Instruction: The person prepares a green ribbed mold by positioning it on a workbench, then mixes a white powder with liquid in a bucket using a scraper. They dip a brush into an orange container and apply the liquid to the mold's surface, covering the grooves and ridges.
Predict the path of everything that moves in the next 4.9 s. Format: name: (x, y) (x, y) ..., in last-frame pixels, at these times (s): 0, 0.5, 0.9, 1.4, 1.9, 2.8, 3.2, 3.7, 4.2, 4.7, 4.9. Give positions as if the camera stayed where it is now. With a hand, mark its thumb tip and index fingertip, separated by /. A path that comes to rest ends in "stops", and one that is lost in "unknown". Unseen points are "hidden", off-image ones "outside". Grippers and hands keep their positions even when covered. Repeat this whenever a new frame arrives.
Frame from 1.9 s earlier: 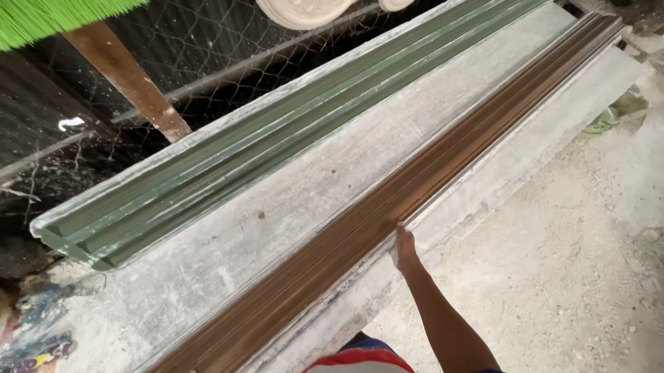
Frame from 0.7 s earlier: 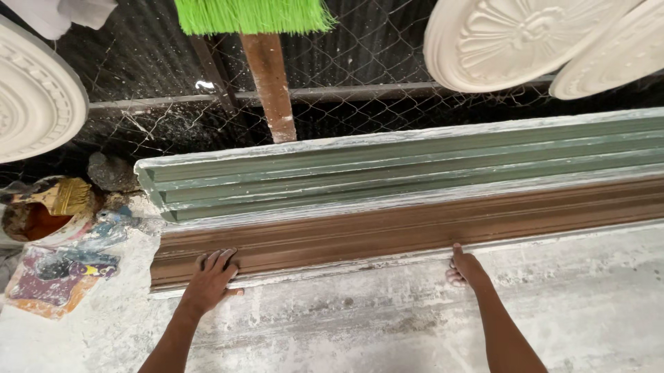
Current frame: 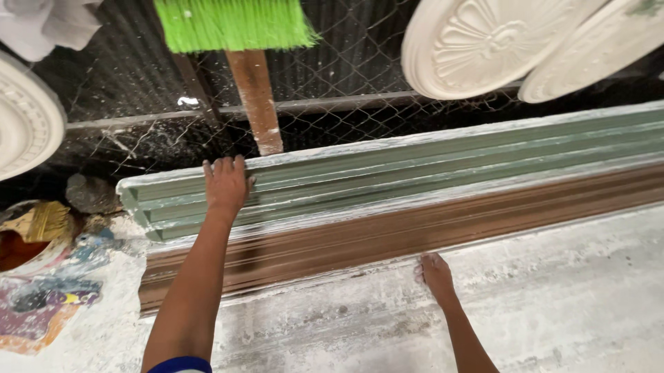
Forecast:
long brown mold: (415, 232) (415, 232) (415, 232) (415, 232) (415, 232) (415, 232) (415, 232) (415, 232) (415, 232) (415, 232) (375, 237)
green ribbed mold: (394, 174) (403, 202) (409, 263) (442, 309) (450, 368) (445, 305) (466, 312) (448, 320) (425, 331) (395, 336) (475, 321)
left hand: (254, 175)/(237, 154) (253, 233)/(260, 220) (254, 332)/(273, 310) (224, 356)/(226, 332) outside/(195, 360) (282, 320)/(273, 306) (339, 316)/(326, 305) (316, 322)/(306, 307) (297, 323)/(294, 307) (194, 291)/(180, 281) (160, 284)/(135, 281)
right hand: (425, 255)/(420, 262) (500, 238)/(487, 235) (546, 232)/(535, 224) (517, 296)/(504, 300) (511, 340)/(502, 350) (439, 342)/(470, 354) (468, 343)/(491, 353) (444, 353)/(462, 360) (435, 363)/(457, 372) (407, 331)/(424, 321) (390, 296)/(398, 286)

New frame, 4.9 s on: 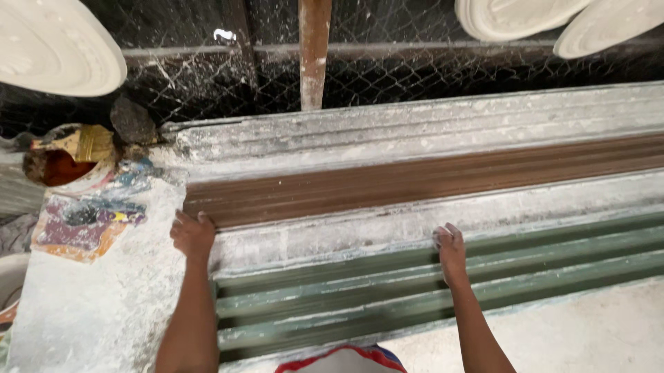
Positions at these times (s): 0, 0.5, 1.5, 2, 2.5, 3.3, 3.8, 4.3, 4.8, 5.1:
long brown mold: (431, 176) (467, 163) (452, 69) outside stops
plaster-coated orange bucket: hidden hidden hidden outside outside outside (3, 291) outside outside outside
small black plastic container: hidden hidden hidden hidden hidden hidden outside outside outside (118, 316)
left hand: (205, 212)/(177, 208) (167, 187)/(160, 192) (232, 106)/(219, 108) (264, 129)/(259, 107) (238, 270)/(219, 254) (32, 319)/(18, 305) (23, 304)/(32, 313) outside/(2, 326) outside outside
right hand: (444, 232)/(447, 225) (468, 191)/(462, 194) (459, 110)/(468, 121) (433, 122)/(440, 124) (377, 238)/(379, 225) (40, 291)/(29, 300) (57, 288)/(56, 278) (66, 292)/(68, 285) outside (31, 366)/(42, 318)

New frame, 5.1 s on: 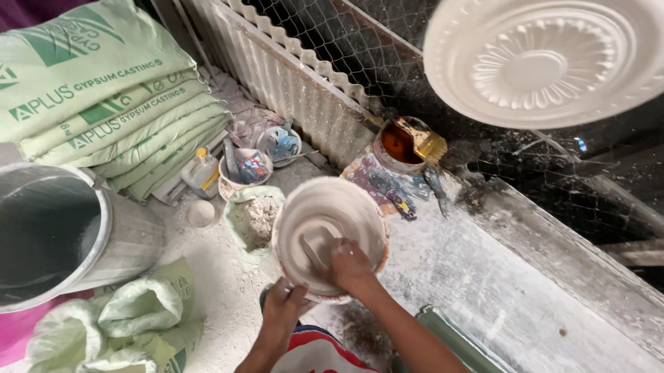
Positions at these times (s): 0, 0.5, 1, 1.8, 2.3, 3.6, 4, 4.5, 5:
plaster-coated orange bucket: (330, 238) (376, 263) (340, 237) stops
small black plastic container: (320, 249) (355, 254) (358, 226) (337, 231) (341, 237) (351, 226) (350, 222) (351, 218) (347, 226)
left hand: (306, 286)/(307, 273) (341, 303)/(342, 292) (316, 277)/(299, 268) (344, 225)/(316, 212) (341, 215)/(337, 206) (338, 202)/(337, 199) (340, 214)/(328, 194) (338, 216)/(332, 186) (328, 210)/(331, 199)
right hand: (317, 269)/(336, 239) (352, 281)/(373, 243) (364, 234)/(371, 208) (362, 230)/(360, 228) (367, 226)/(355, 216) (358, 232)/(366, 214) (346, 245)/(369, 213) (350, 250)/(366, 223) (358, 233)/(355, 225)

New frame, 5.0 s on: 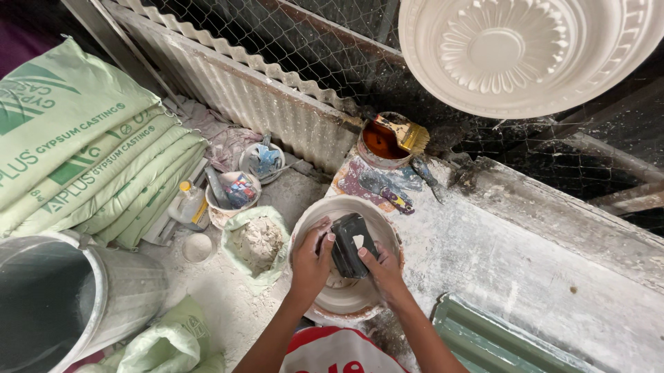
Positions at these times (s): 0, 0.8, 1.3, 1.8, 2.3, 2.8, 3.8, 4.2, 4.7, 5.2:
plaster-coated orange bucket: (345, 261) (345, 261) (345, 261) (394, 269) (397, 289) (398, 274) (349, 246) (344, 261) (345, 262) (347, 245)
small black plastic container: (351, 245) (326, 224) (282, 236) (286, 218) (417, 208) (415, 183) stops
left hand: (329, 235)/(329, 223) (331, 232)/(294, 207) (282, 234)/(269, 224) (290, 222)/(276, 211) (400, 185)/(402, 197) (372, 207)/(378, 209) (306, 234)/(309, 217) (298, 202)/(300, 199) (344, 227)/(342, 210) (307, 216)/(311, 202)
right hand: (363, 249)/(358, 241) (370, 238)/(358, 235) (399, 253)/(413, 234) (432, 298)/(437, 281) (440, 317)/(442, 307) (435, 301)/(442, 284) (391, 225)/(391, 210) (380, 228)/(379, 212) (391, 259)/(400, 243) (391, 221)/(389, 211)

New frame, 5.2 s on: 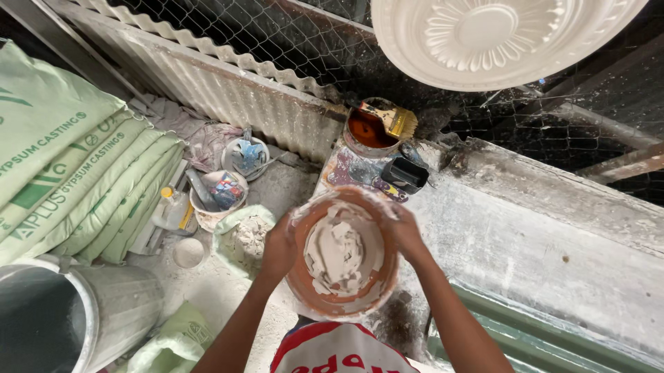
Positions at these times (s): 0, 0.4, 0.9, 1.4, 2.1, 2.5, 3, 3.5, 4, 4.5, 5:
plaster-coated orange bucket: (342, 253) (342, 259) (362, 253) (365, 248) (371, 244) (376, 281) (372, 282) (375, 284) (353, 269) (353, 260) (351, 261)
scraper with purple and yellow handle: (382, 184) (382, 184) (382, 184) (382, 184) (382, 184) (382, 184) (373, 180) (350, 169) (400, 262) (404, 266) (413, 266)
left hand: (297, 226)/(298, 211) (288, 193)/(289, 200) (338, 234)/(344, 213) (306, 239)/(310, 223) (324, 253)/(333, 247) (322, 260)/(323, 249) (377, 207)/(385, 194) (350, 201)/(348, 185) (357, 279)/(358, 255) (359, 267)/(361, 247) (322, 248)/(333, 232)
right hand: (384, 219)/(380, 209) (389, 259)/(396, 242) (412, 230)/(407, 217) (397, 261)/(382, 258) (412, 247)/(395, 245) (422, 277)/(420, 259) (427, 274)/(427, 267) (438, 270)/(425, 262) (406, 229)/(394, 224) (406, 218)/(392, 214) (393, 207)/(380, 206)

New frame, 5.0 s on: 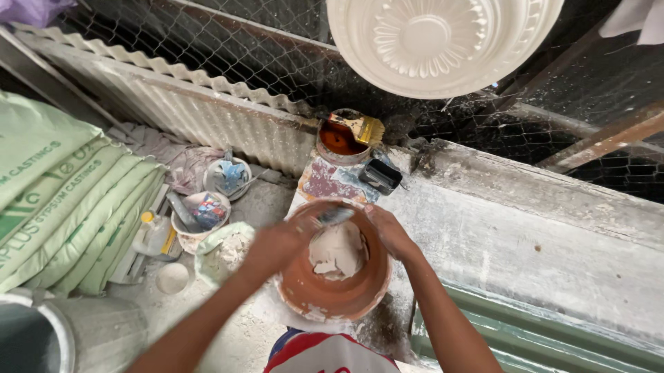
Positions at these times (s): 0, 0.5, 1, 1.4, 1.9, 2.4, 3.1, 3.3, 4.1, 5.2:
plaster-coated orange bucket: (332, 261) (324, 258) (316, 247) (315, 249) (314, 251) (316, 252) (310, 248) (307, 249) (300, 248) (303, 245)
scraper with purple and yellow handle: (328, 219) (290, 211) (326, 231) (320, 237) (301, 218) (314, 216) (318, 220) (311, 229) (287, 228) (255, 270)
left hand: (302, 249)/(313, 233) (258, 226)/(266, 219) (322, 260)/(323, 253) (319, 267)/(318, 266) (301, 248)/(300, 250) (317, 244)/(317, 243) (295, 234)/(294, 237) (297, 239)/(292, 239) (292, 236)/(290, 242) (304, 268)/(306, 268)
right hand: (369, 207)/(359, 207) (337, 205)/(332, 205) (329, 210)/(323, 200) (322, 211)/(314, 202) (317, 213)/(309, 205) (317, 210)/(311, 203) (310, 206)/(306, 199) (306, 206)/(302, 196) (302, 209)/(299, 198) (301, 201)/(303, 194)

